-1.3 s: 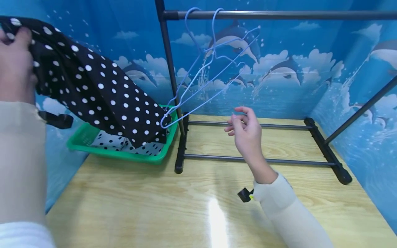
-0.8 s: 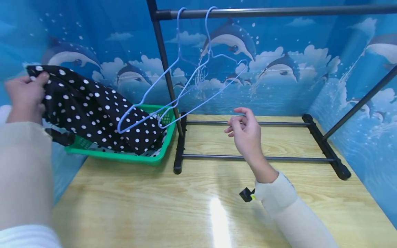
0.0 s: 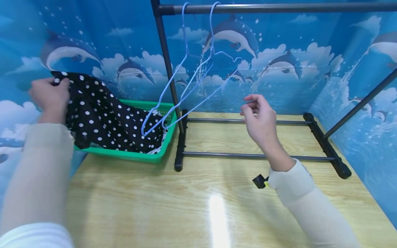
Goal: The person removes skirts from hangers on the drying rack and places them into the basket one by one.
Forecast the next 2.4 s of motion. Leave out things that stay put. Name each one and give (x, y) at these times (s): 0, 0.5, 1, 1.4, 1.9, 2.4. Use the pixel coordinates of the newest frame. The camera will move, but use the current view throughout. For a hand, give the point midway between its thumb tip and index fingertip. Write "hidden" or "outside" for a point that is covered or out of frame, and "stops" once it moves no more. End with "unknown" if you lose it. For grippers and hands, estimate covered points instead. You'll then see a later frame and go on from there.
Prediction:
black skirt with white polka dots: (107, 118) (128, 123) (145, 131) (146, 131) (146, 131) hidden
left hand: (58, 76) (106, 81) (140, 99) (150, 109) (152, 108) unknown
right hand: (244, 102) (242, 103) (222, 98) (204, 82) (201, 68) (198, 65)

